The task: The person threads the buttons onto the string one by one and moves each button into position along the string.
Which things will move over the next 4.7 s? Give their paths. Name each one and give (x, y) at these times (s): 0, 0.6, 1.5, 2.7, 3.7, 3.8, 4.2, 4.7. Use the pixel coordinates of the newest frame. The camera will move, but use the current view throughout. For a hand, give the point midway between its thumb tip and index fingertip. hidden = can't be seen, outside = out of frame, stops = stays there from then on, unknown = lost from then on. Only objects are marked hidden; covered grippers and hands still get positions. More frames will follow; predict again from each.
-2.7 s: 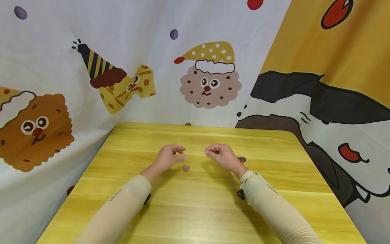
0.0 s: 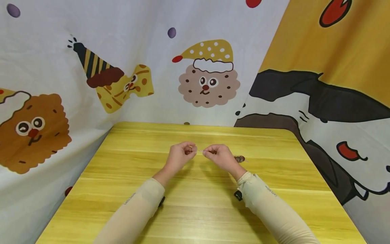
small brown button: (194, 150) (197, 151) (199, 152) (199, 157) (200, 155) (201, 154) hidden hidden

